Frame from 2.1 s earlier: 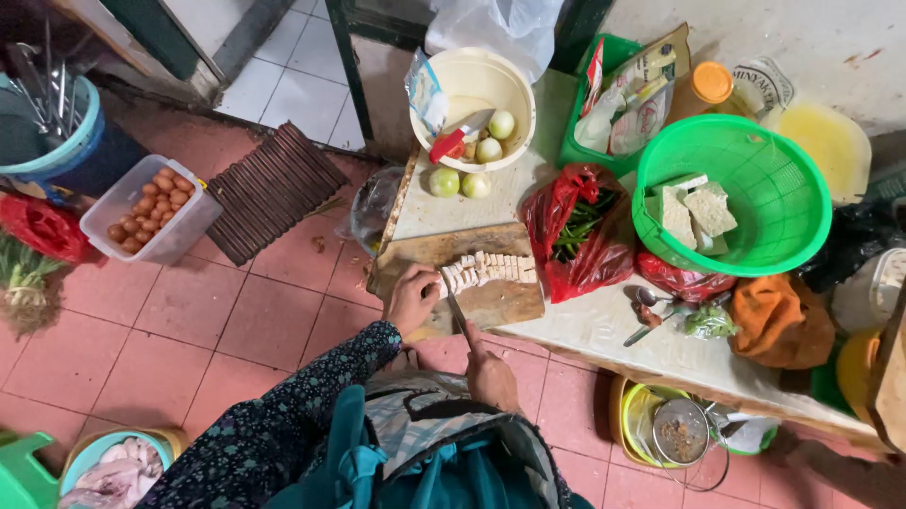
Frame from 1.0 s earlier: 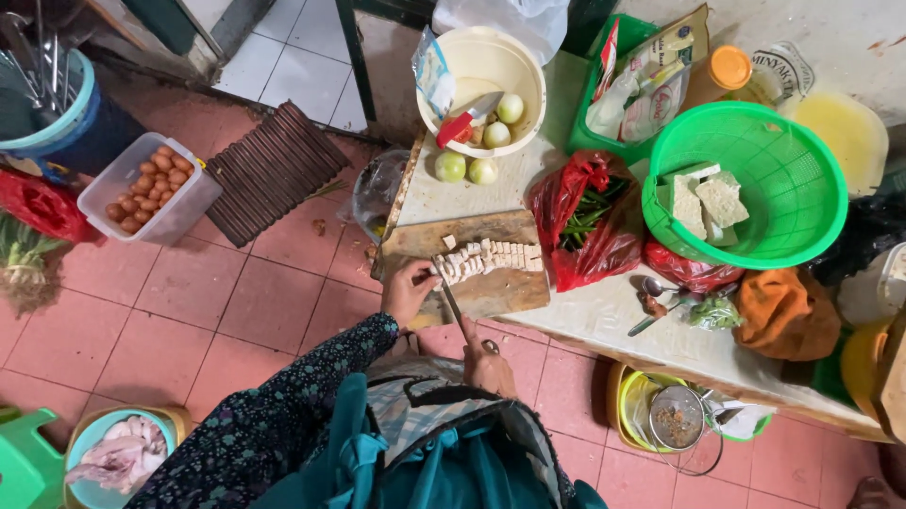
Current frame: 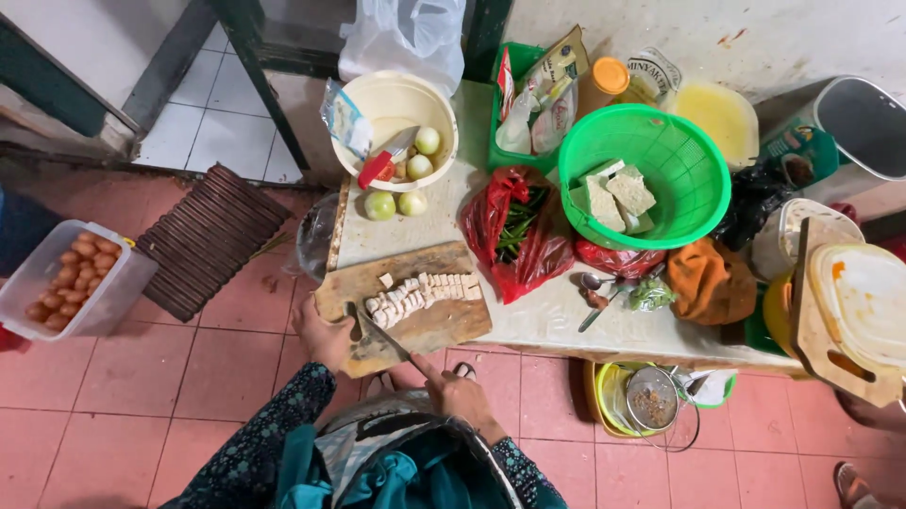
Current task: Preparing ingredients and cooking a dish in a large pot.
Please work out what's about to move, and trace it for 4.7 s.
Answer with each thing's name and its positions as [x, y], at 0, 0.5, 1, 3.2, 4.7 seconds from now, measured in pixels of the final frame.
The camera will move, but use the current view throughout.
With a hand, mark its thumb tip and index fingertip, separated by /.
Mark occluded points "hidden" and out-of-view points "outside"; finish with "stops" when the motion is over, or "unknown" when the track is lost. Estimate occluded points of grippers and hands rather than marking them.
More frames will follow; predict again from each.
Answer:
kitchen knife: [392, 342] [412, 337] [633, 207] hidden hidden
wooden cutting board: [403, 307] [412, 300] [638, 139] hidden hidden
pile of diced tempeh: [420, 293] [441, 279] [672, 181] hidden hidden
left hand: [349, 317]/[314, 291] [348, 315]/[315, 270] [596, 126]/[612, 36] outside unknown
right hand: [433, 388]/[418, 352] [461, 382]/[443, 339] [617, 256]/[639, 218] outside outside

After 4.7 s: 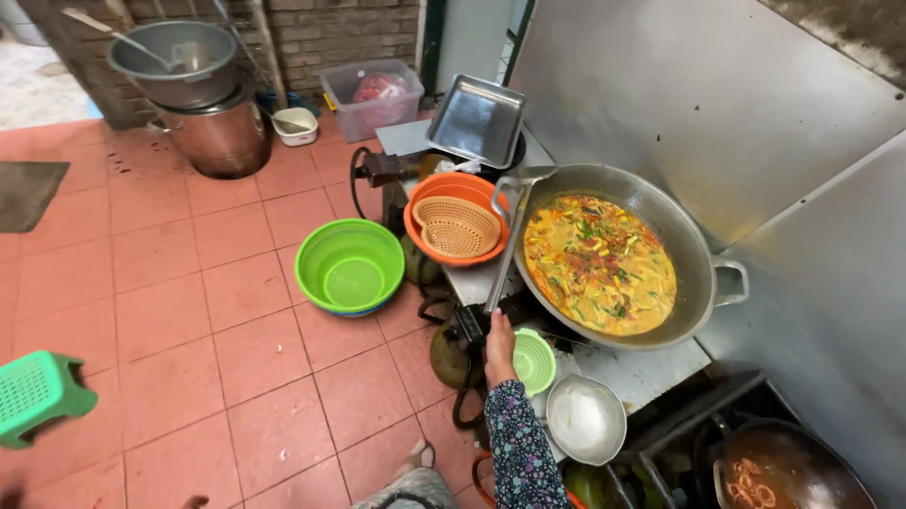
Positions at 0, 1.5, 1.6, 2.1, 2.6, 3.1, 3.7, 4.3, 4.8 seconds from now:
long metal spatula with thick handle: [510, 242] [578, 215] [577, 215] [608, 192] [726, 245] [742, 240] [724, 171] [761, 202] [726, 179]
right hand: [498, 309]/[493, 308] [566, 344]/[587, 335] [564, 343]/[586, 334] [605, 329]/[624, 312] [763, 338]/[766, 325] [772, 331]/[767, 311] [723, 271]/[724, 254] [795, 292]/[793, 269] [755, 264]/[755, 247]

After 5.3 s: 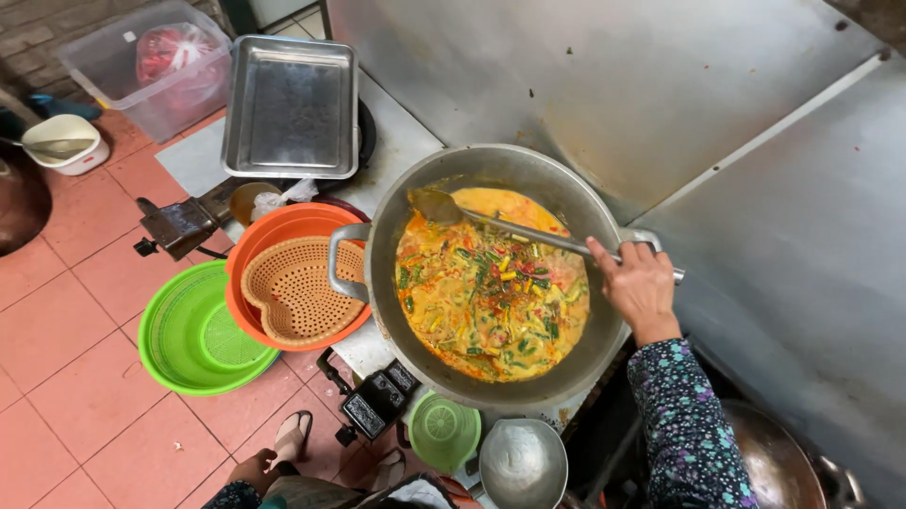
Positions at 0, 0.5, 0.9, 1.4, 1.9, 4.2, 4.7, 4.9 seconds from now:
long metal spatula with thick handle: [538, 236] [661, 356] [617, 415] [501, 399] [477, 335] [552, 244] [623, 361] [571, 381]
left hand: [287, 465]/[280, 448] [275, 415]/[277, 394] [246, 399]/[250, 379] [195, 400]/[199, 379] [210, 396]/[216, 375] unknown
right hand: [611, 271]/[590, 240] [712, 404]/[709, 372] [655, 450]/[666, 460] [530, 454]/[541, 443] [479, 385]/[496, 379] [616, 288]/[599, 259] [651, 446]/[656, 416] [585, 448]/[601, 429]

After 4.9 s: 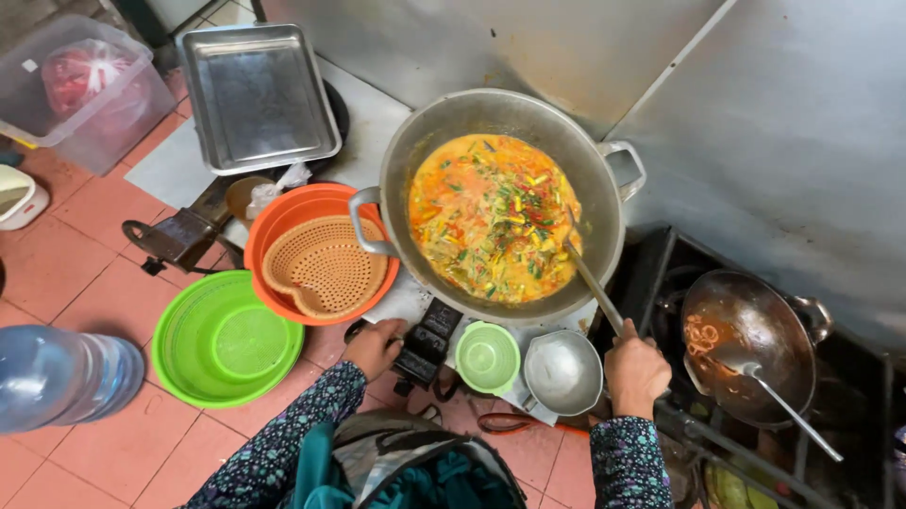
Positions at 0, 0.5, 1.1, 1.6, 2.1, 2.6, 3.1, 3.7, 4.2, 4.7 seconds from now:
long metal spatula with thick handle: [593, 288] [577, 289] [512, 304] [505, 309] [492, 292] [484, 307] [517, 297] [460, 252] [390, 224] [405, 248]
left hand: [396, 344]/[401, 323] [328, 295]/[327, 275] [363, 311]/[368, 294] [399, 345]/[407, 334] [442, 361]/[450, 351] [421, 369]/[429, 360] [412, 370]/[419, 361] [441, 318]/[441, 309] [426, 298]/[416, 299] [436, 322]/[420, 292]
right hand: [619, 339]/[628, 321] [616, 370]/[623, 343] [540, 382]/[556, 360] [522, 381]/[537, 361] [525, 384]/[535, 355] [510, 384]/[520, 359] [541, 386]/[565, 366] [461, 355]/[480, 325] [413, 345]/[421, 299] [472, 396]/[503, 369]

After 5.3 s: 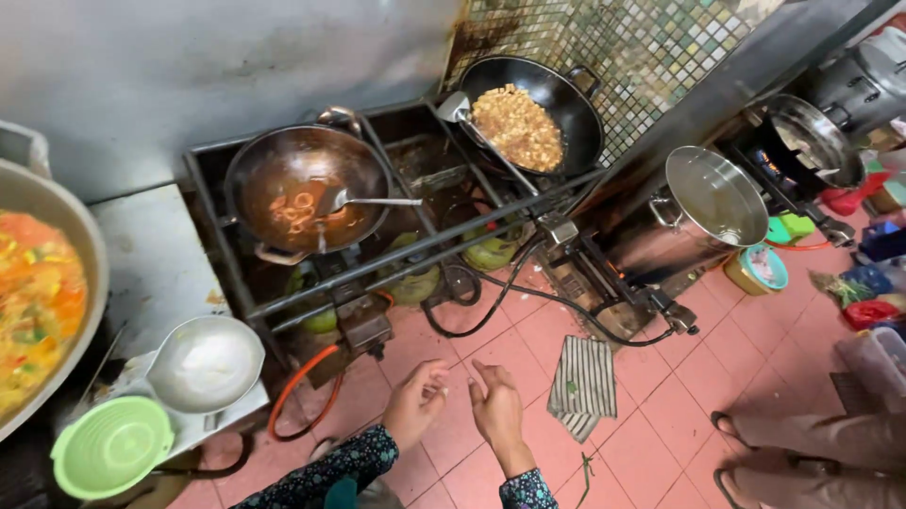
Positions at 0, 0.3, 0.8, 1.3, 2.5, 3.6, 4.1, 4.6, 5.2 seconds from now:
metal spatula with slim handle: [490, 147] [490, 147] [492, 144] [600, 120] [565, 111] [557, 120] [573, 132] [588, 73] [576, 79]
left hand: [440, 389]/[439, 361] [478, 298]/[476, 277] [496, 234]/[491, 219] [532, 245]/[524, 232] [520, 250]/[512, 243] [489, 258]/[485, 251] [502, 250]/[499, 242] [531, 236]/[526, 231] [529, 233]/[522, 228]
right hand: [468, 380]/[471, 360] [525, 250]/[529, 240] [518, 195]/[521, 192] [634, 144]/[636, 154] [578, 119]/[585, 122] [575, 139]/[579, 139] [592, 152]/[593, 154] [613, 75]/[613, 79] [606, 67]/[605, 69]

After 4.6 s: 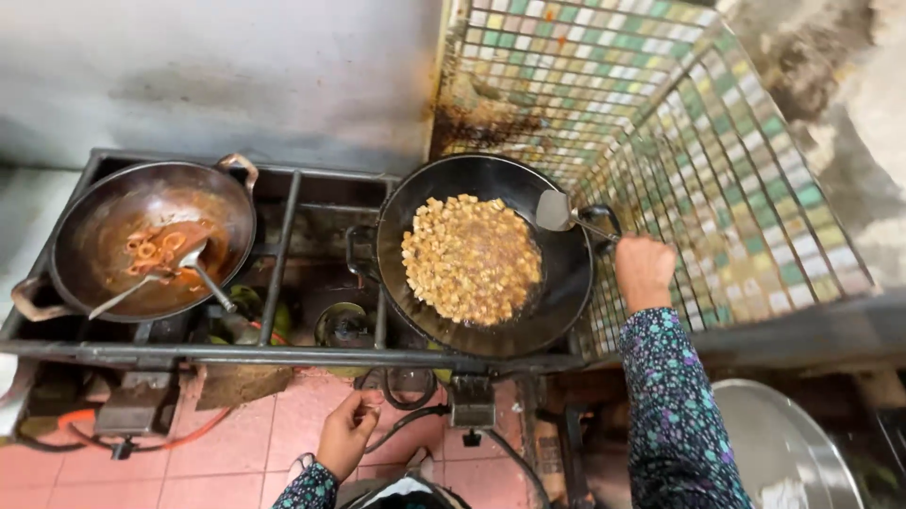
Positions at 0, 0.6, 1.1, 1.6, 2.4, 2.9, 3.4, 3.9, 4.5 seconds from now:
metal spatula with slim handle: [592, 229] [536, 236] [519, 300] [473, 295] [519, 336] [485, 287] [524, 285] [526, 214] [582, 286]
left hand: [376, 412]/[379, 401] [376, 408]/[376, 395] [327, 430]/[330, 414] [292, 436]/[299, 417] [276, 436]/[280, 418] [275, 434]/[279, 421] [326, 420]/[333, 402] [370, 416]/[371, 406] [386, 404]/[387, 390]
right hand: [630, 246]/[631, 250] [590, 238]/[592, 240] [534, 310]/[548, 315] [522, 348]/[526, 331] [565, 328]/[577, 325] [501, 324]/[508, 331] [572, 310]/[577, 312] [575, 224]/[572, 223] [619, 276]/[623, 278]

